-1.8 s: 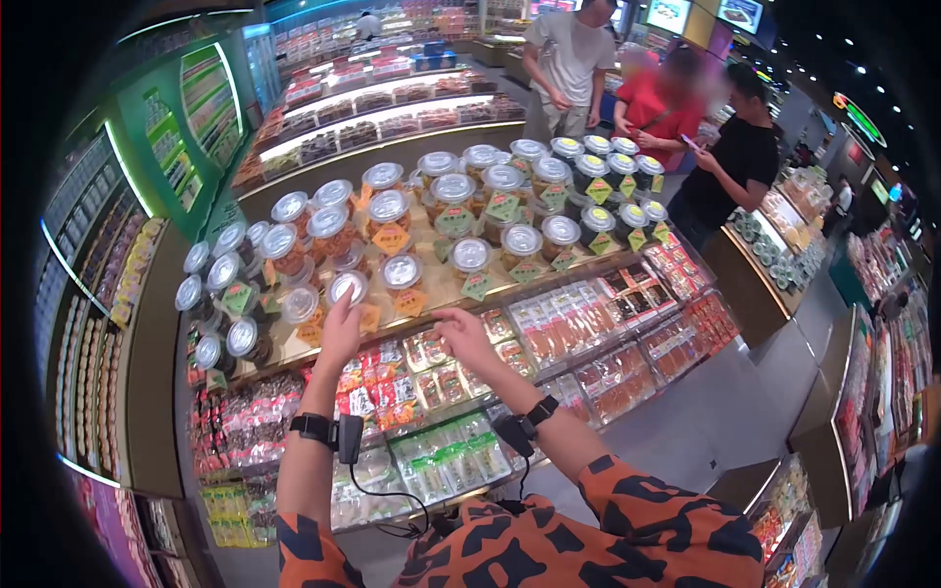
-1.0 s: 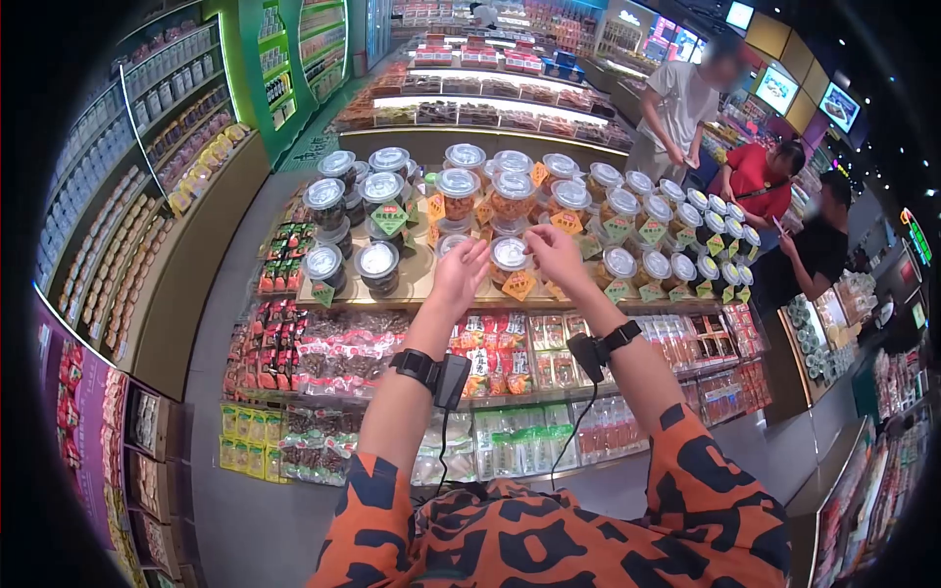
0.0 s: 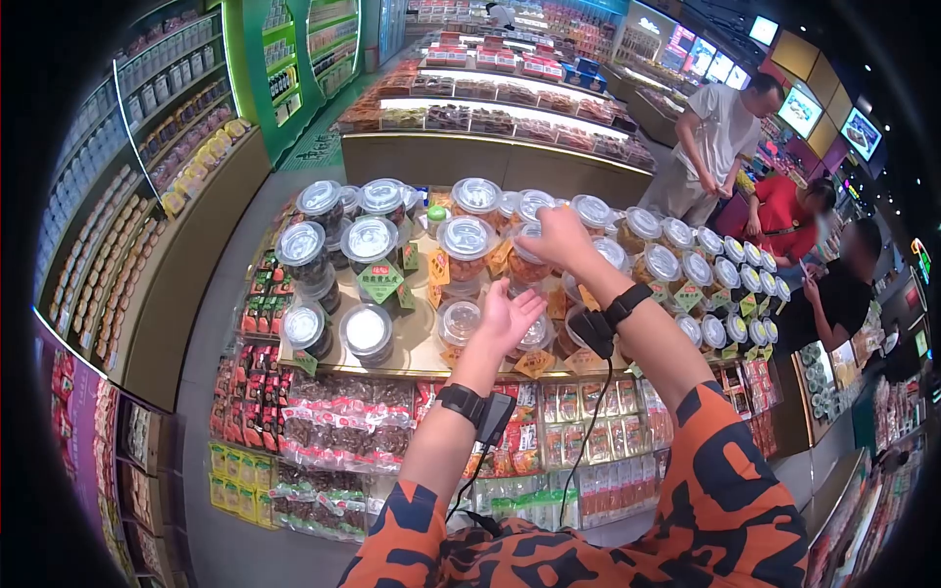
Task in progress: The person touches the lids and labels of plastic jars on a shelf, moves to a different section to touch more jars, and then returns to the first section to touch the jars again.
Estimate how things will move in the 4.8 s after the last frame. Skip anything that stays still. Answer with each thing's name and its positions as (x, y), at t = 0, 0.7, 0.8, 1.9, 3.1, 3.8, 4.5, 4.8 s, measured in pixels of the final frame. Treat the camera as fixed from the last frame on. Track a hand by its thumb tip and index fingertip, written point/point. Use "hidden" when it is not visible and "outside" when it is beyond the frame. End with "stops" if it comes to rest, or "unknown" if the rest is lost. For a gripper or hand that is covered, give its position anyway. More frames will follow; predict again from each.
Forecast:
left hand: (505, 279)/(522, 284) (532, 307)/(530, 286) (528, 312)/(523, 288) (542, 295)/(530, 292) (538, 291)/(524, 269) (535, 285)/(516, 268) (461, 310)/(446, 293) (465, 310)/(448, 299)
right hand: (522, 239)/(543, 225) (540, 249)/(528, 222) (540, 250)/(534, 223) (549, 259)/(533, 231) (548, 261)/(537, 234) (545, 261)/(534, 236) (457, 239)/(472, 217) (459, 241)/(468, 216)

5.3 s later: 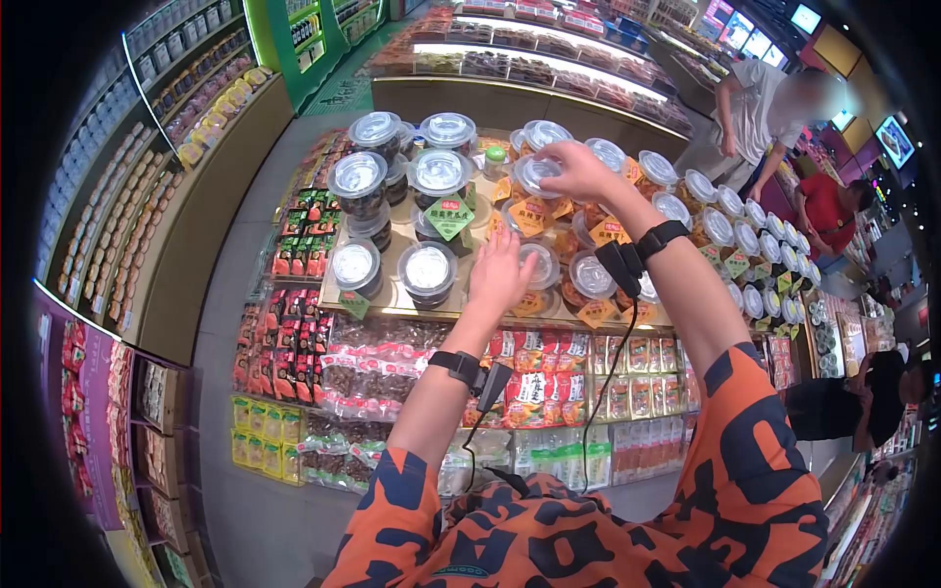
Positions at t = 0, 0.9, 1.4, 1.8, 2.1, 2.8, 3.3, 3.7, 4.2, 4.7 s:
green diamond-shaped label: hidden hidden hidden hidden hidden (391, 299) (416, 306) (419, 307) (431, 311) (441, 332)
left hand: (533, 256)/(512, 235) (367, 512)/(357, 493) (354, 378)/(373, 361) (393, 298)/(419, 297) (388, 286)/(414, 294) (432, 326)/(434, 310) (433, 320)/(432, 313) (417, 314)/(415, 310) (407, 299)/(430, 273) (403, 297)/(430, 271)
right hand: (542, 184)/(537, 158) (484, 249)/(482, 233) (411, 274)/(424, 259) (408, 269)/(432, 250) (413, 283)/(420, 253) (424, 274)/(423, 253) (422, 278)/(403, 261) (457, 309)/(477, 294) (437, 312)/(442, 309) (450, 327)/(450, 320)

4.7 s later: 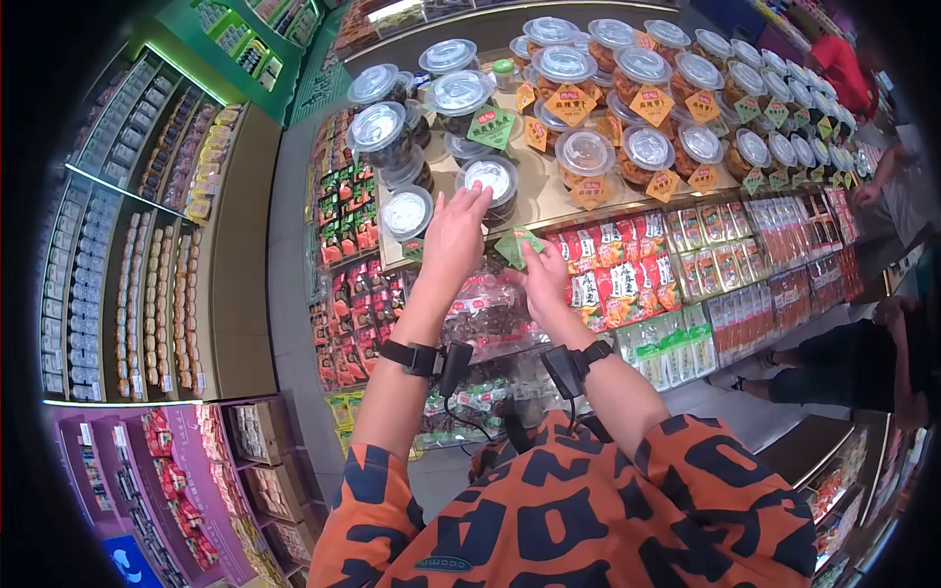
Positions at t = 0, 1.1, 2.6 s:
clear jar of dark snacks: (490, 188) (488, 189) (471, 195)
green diamond-shaped label: (518, 247) (508, 221) (480, 226)
left hand: (468, 225)/(485, 189) (470, 229)/(487, 189) (407, 200)/(382, 178)
right hand: (524, 241)/(521, 234) (510, 223)/(519, 215) (357, 128)/(363, 106)

